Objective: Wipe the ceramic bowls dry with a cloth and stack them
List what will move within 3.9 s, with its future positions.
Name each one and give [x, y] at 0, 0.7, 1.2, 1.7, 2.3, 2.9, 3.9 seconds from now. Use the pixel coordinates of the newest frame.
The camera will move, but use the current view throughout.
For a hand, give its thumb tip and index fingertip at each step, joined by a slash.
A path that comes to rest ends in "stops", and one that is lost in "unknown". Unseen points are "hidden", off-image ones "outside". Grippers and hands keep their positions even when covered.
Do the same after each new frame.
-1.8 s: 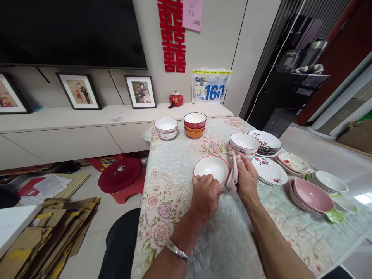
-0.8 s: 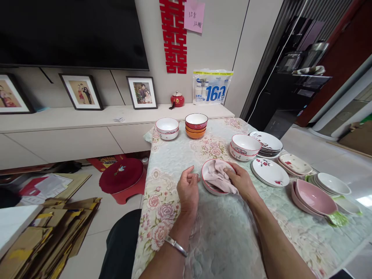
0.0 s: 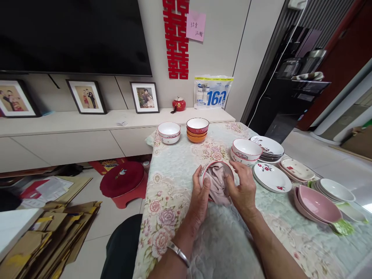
white bowl with red rim: [217, 179] [208, 174] stops
pale pink cloth: [219, 184] hidden hidden [206, 195] [208, 195] [215, 188] [207, 194]
left hand: [206, 177]/[202, 166] [200, 176]/[193, 165] [204, 176]/[192, 167] [199, 174]/[192, 168] [202, 176]/[193, 167] [211, 179]/[196, 166] [202, 175]/[194, 166]
right hand: [226, 175]/[226, 164] [207, 197]/[195, 181] [209, 194]/[197, 188] [210, 195]/[197, 192] [207, 198]/[197, 192] [206, 192]/[206, 192] [210, 195]/[200, 193]

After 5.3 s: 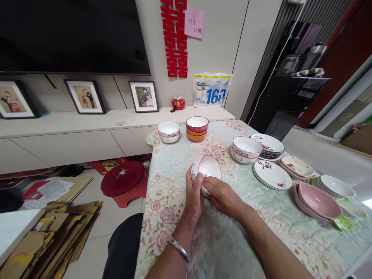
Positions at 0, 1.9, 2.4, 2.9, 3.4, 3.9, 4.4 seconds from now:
pale pink cloth: [205, 191] hidden hidden [211, 190] [218, 187] hidden hidden
left hand: [200, 172]/[194, 164] [208, 177]/[194, 165] [199, 173]/[193, 165] [204, 174]/[195, 164] [214, 179]/[198, 164] [204, 175]/[195, 164] [201, 174]/[194, 165]
right hand: [207, 193]/[199, 192] [205, 188]/[200, 190] [209, 191]/[196, 189] [208, 193]/[198, 184] [208, 186]/[204, 184] [211, 191]/[200, 189] [210, 193]/[196, 189]

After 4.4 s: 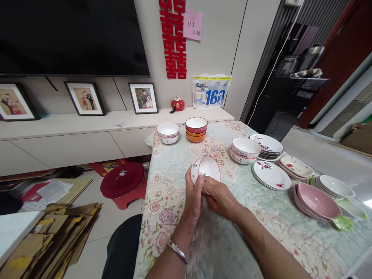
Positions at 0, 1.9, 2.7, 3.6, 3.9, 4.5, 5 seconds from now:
white bowl with red rim: [206, 171] [220, 185] [218, 175] [217, 182] [218, 181] [221, 190] [218, 186]
pale pink cloth: hidden hidden [206, 179] [230, 166] [232, 165] [227, 166] [224, 170]
left hand: [199, 175]/[192, 166] [201, 173]/[205, 173] [208, 178]/[205, 182] [206, 177]/[203, 188] [203, 176]/[203, 184] [215, 183]/[212, 190] [212, 181]/[212, 185]
right hand: [208, 194]/[195, 189] [234, 163]/[232, 175] [209, 191]/[201, 183] [230, 163]/[225, 160] [230, 161]/[223, 163] [232, 170]/[227, 165] [227, 169]/[223, 164]

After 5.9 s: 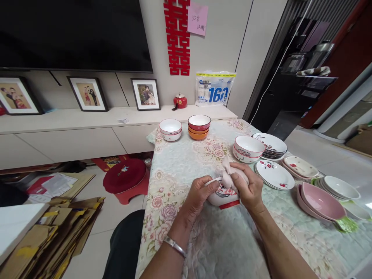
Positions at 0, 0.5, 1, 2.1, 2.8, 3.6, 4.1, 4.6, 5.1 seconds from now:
white bowl with red rim: [223, 193] [221, 185] [225, 187] [213, 176] [208, 174] [218, 170] [217, 172] [216, 176] [222, 184]
pale pink cloth: [229, 175] [229, 165] [235, 166] [232, 169] [229, 186] [230, 183] [213, 193] [215, 178] hidden
left hand: [218, 182]/[215, 191] [211, 177]/[208, 186] [216, 179]/[210, 189] [193, 170]/[198, 167] [191, 170]/[198, 165] [209, 172]/[208, 165] [207, 171]/[209, 167] [206, 171]/[215, 171] [220, 181]/[217, 168]
right hand: [232, 176]/[228, 167] [233, 166]/[228, 161] [237, 163]/[231, 163] [229, 163]/[222, 161] [226, 171]/[224, 173] [226, 173]/[228, 176] [210, 191]/[209, 190] [217, 180]/[217, 163] [216, 180]/[210, 180]

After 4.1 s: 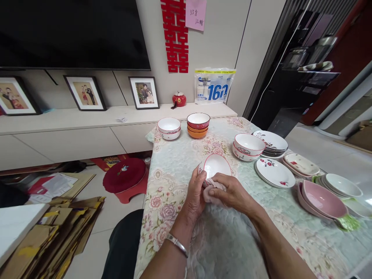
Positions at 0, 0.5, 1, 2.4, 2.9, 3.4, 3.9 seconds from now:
white bowl with red rim: [216, 170] [215, 175] [221, 183] [206, 158] [237, 111] [244, 123] [243, 124]
pale pink cloth: [213, 191] [215, 176] hidden [218, 201] stops
left hand: [205, 171]/[207, 165] [204, 170]/[214, 169] [219, 180]/[216, 167] [193, 161]/[200, 158] [209, 168]/[209, 168] stops
right hand: [208, 191]/[208, 190] [216, 180]/[216, 162] [215, 179]/[209, 179] [211, 174]/[207, 177] [241, 121]/[241, 121] [245, 127]/[245, 128] [244, 130]/[244, 131]

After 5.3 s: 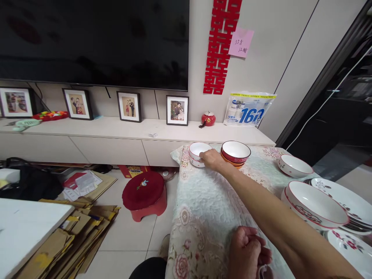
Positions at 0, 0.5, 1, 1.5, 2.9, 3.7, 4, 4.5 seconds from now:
pale pink cloth: [266, 273] [266, 273] [266, 273] outside [245, 244] [236, 223] stops
white bowl with red rim: [199, 152] [216, 160] [253, 220] [249, 220] [248, 219] [243, 217] [243, 215] [242, 218]
left hand: [261, 240]/[257, 234] [256, 230]/[256, 229] [251, 226]/[243, 210] [243, 220]/[235, 207] [244, 220]/[230, 204] [238, 219]/[231, 208] [246, 222]/[230, 205] [240, 220]/[229, 205]
right hand: [201, 161]/[203, 161] [220, 177]/[222, 180] [269, 250]/[258, 251] outside [262, 269]/[246, 259] [253, 252]/[240, 249] [250, 247]/[238, 244] [251, 247]/[239, 242]

